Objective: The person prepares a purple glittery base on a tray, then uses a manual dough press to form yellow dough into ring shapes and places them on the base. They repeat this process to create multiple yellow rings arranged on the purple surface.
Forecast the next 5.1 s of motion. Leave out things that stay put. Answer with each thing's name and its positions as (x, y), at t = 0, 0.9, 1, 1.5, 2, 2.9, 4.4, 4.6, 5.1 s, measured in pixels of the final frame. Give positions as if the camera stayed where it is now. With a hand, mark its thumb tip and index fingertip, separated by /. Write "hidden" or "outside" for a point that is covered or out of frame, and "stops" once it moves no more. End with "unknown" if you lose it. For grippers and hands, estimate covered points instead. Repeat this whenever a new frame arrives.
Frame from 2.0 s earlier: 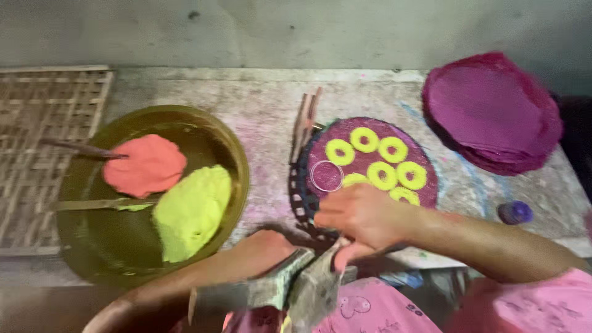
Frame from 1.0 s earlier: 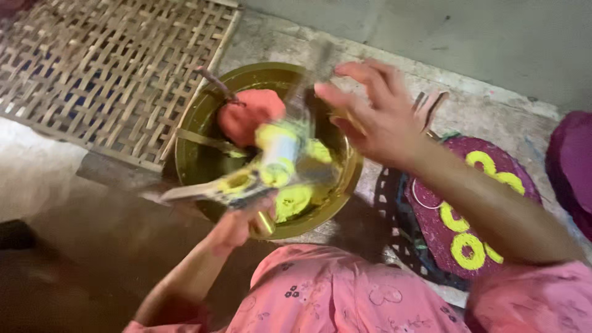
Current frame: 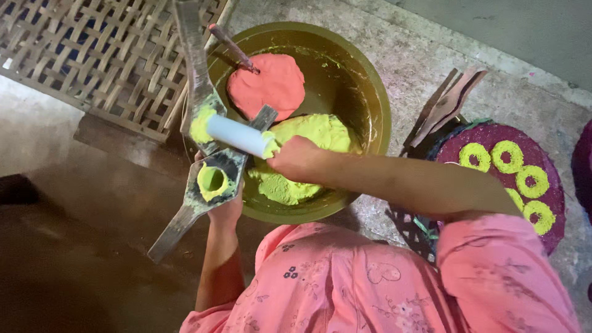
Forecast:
grey wooden dough press with brass barrel (yellow dough): (217, 162) (301, 142) (297, 148) (283, 135) (260, 116) (360, 149) (536, 245) (528, 242) (461, 228)
round basket tray with purple mesh liner: (495, 190) (495, 190) (495, 190) (495, 190) (495, 190) (495, 190) (426, 184) (437, 187) (498, 196)
left hand: (240, 169)/(215, 149) (308, 155)/(302, 119) (303, 178)/(305, 138) (285, 156)/(280, 115) (267, 122)/(246, 95) (342, 196)/(357, 182) (379, 132)/(386, 122) (372, 163)/(373, 147) (429, 166)/(482, 137)
right hand: (286, 168)/(282, 166) (349, 162)/(347, 154) (329, 174)/(324, 159) (325, 164)/(314, 144) (310, 165)/(299, 132) (438, 139)/(397, 87) (512, 309)/(494, 255) (507, 300)/(487, 250) (493, 254)/(449, 250)

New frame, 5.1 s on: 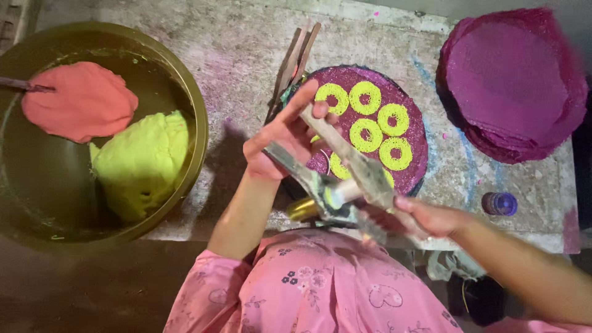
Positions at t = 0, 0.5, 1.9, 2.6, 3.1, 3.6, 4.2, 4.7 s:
grey wooden dough press with brass barrel (yellow dough): (344, 185) (337, 153) (338, 142) (512, 153) (452, 160) stops
brown wooden dough press with brass barrel (pink dough): (296, 65) (296, 65) (296, 65) (296, 65) (296, 65) (296, 65) (259, 31) (342, 93)
thin white ring mold: (319, 165) (319, 165) (319, 165) (313, 165) (230, 180) (235, 179) (241, 178) (241, 178)
left hand: (264, 136)/(311, 91) (254, 110)/(273, 102) (266, 92)/(283, 91) (308, 186)/(287, 143) (237, 189)/(201, 162) (272, 94)/(260, 71) (250, 22)/outside (318, 96)/(326, 57)
right hand: (393, 198)/(364, 206) (383, 169)/(366, 191) (370, 161)/(380, 175) (478, 198)/(459, 175) (421, 180)/(452, 190) (475, 199)/(475, 197) (460, 268)/(458, 276) (425, 156)/(367, 139)

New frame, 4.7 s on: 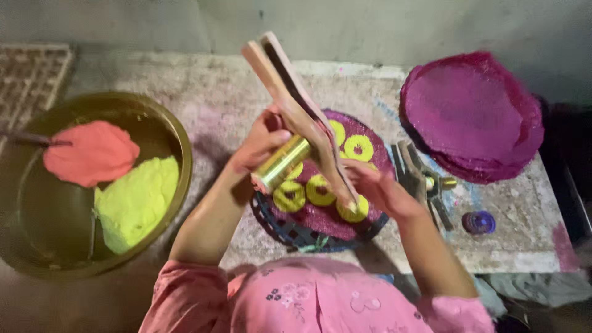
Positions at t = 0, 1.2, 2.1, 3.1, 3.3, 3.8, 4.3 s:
brown wooden dough press with brass barrel (pink dough): (298, 125) (295, 175) (317, 152) (124, 318) outside (127, 188) (93, 212)
olive green basin: (91, 183) (91, 183) (91, 183) (91, 183) (91, 183) (91, 183) (148, 175)
left hand: (292, 134)/(296, 103) (251, 138)/(257, 153) (289, 205)/(274, 170) (157, 323)/(171, 301) (108, 251)/(139, 230) (177, 214)/(181, 203) (162, 236)/(158, 221)
right hand: (391, 178)/(343, 169) (323, 183)/(327, 186) (344, 167)/(344, 182) (233, 320)/(250, 303) (262, 252)/(262, 229) (241, 185)/(257, 150) (244, 168)/(235, 160)

